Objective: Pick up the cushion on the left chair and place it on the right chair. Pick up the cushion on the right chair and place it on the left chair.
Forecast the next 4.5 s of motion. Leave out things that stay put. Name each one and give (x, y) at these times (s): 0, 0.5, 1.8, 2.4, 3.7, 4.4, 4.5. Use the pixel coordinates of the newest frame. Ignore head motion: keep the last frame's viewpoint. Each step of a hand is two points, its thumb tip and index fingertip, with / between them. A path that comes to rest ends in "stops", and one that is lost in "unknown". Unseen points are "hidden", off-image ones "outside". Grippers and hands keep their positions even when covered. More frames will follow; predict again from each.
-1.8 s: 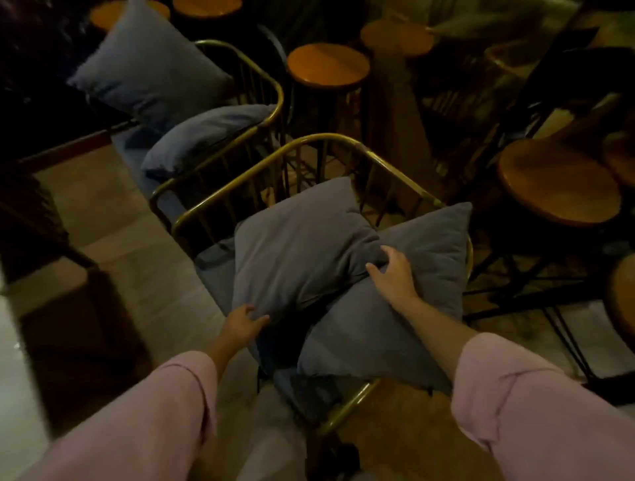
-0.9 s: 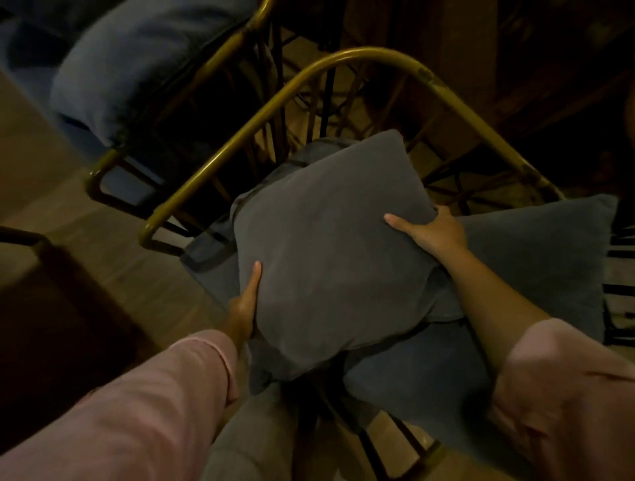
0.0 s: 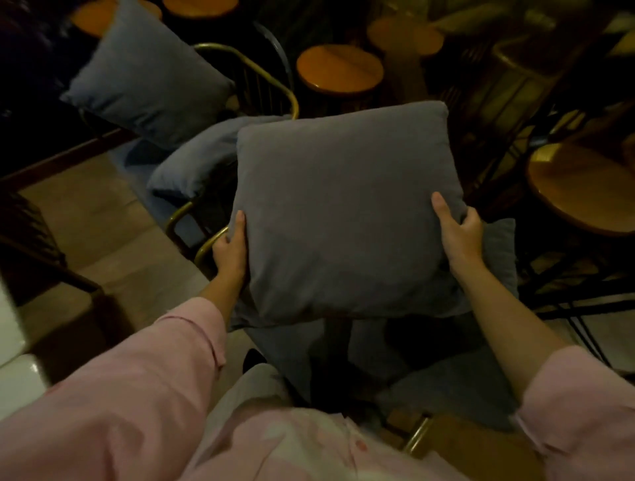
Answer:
grey square cushion: (345, 213) (219, 132) (232, 161) stops
grey square cushion: (481, 342) (481, 342) (481, 342) (481, 342) (356, 288) (340, 315) (339, 315)
left hand: (238, 210)/(250, 232) (117, 133)/(125, 158) (176, 111)/(178, 102) (315, 220)/(318, 216) (307, 226)/(300, 251) (300, 256)/(291, 261) (298, 257)/(288, 261)
right hand: (435, 189)/(447, 201) (294, 112)/(325, 105) (255, 136)/(269, 131) (432, 299)/(471, 303) (410, 297)/(422, 324) (375, 331)/(385, 363) (373, 334)/(383, 368)

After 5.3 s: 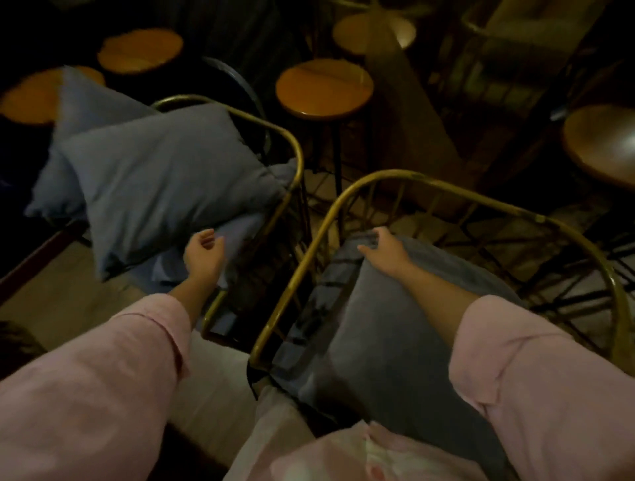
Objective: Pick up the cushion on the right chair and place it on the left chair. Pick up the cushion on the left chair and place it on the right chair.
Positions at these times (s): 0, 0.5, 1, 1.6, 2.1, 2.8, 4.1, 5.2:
grey square cushion: (167, 181) (157, 168) (156, 167) (307, 152) (510, 181) (476, 219) (496, 204) (496, 204)
left hand: (221, 241)/(212, 237) (115, 174)/(96, 190) (77, 144)/(82, 186) (212, 73)/(237, 114) (432, 122)/(415, 129) (434, 169)/(408, 170) (165, 235)/(161, 245) (148, 200)/(146, 218)
right hand: (359, 248)/(373, 235) (224, 156)/(250, 159) (207, 127)/(244, 154) (402, 123)/(398, 146) outside/(633, 189) (570, 228)/(570, 250) (242, 200)/(277, 204) (240, 188)/(259, 199)

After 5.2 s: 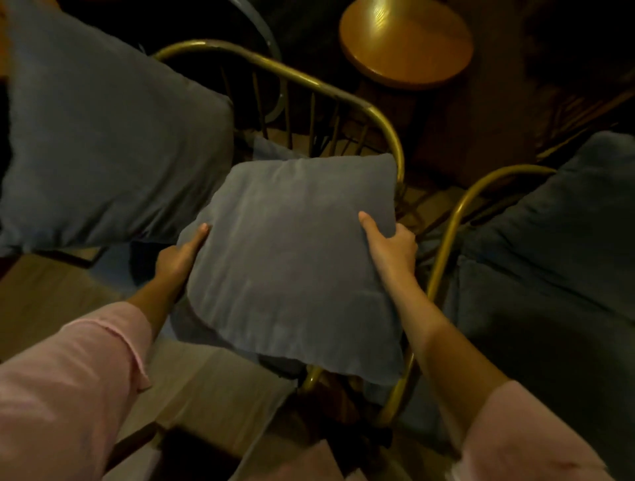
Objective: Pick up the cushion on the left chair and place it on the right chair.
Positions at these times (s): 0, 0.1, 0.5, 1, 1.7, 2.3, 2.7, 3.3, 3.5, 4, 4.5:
blue-grey square cushion: (298, 260) (301, 260) (382, 263) (511, 341) (489, 340) (525, 288) stops
blue-grey square cushion: (109, 144) (109, 144) (109, 144) (109, 144) (109, 144) (109, 144) (109, 144) (125, 135) (121, 132) (178, 175) (229, 237)
left hand: (205, 225)/(192, 243) (200, 232)/(194, 254) (321, 274)/(297, 273) (558, 372)/(500, 342) (499, 328)/(475, 328) (200, 179)/(165, 166) (104, 135)/(43, 114) (82, 113)/(28, 103) (68, 109)/(21, 96) (112, 114)/(96, 104) (186, 228)/(171, 194)
right hand: (366, 211)/(377, 220) (383, 220)/(391, 226) (590, 310)/(575, 297) outside outside (357, 197)/(385, 167) (230, 191)/(261, 179) (201, 130)/(224, 162) (199, 126)/(206, 150) (271, 188)/(272, 210) (286, 253)/(302, 272)

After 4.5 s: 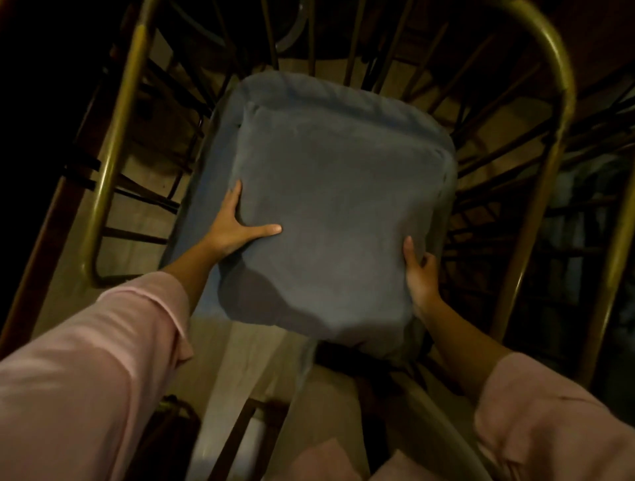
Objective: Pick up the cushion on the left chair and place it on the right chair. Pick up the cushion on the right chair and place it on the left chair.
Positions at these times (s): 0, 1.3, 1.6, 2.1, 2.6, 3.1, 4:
blue-grey square cushion: outside outside (598, 269) (601, 280) (522, 155) (386, 32) (378, 56)
blue-grey square cushion: (332, 228) (519, 251) stops
left hand: (280, 227)/(238, 182) outside outside outside outside outside outside
right hand: (406, 236)/(414, 250) outside outside outside outside outside outside/(540, 6)

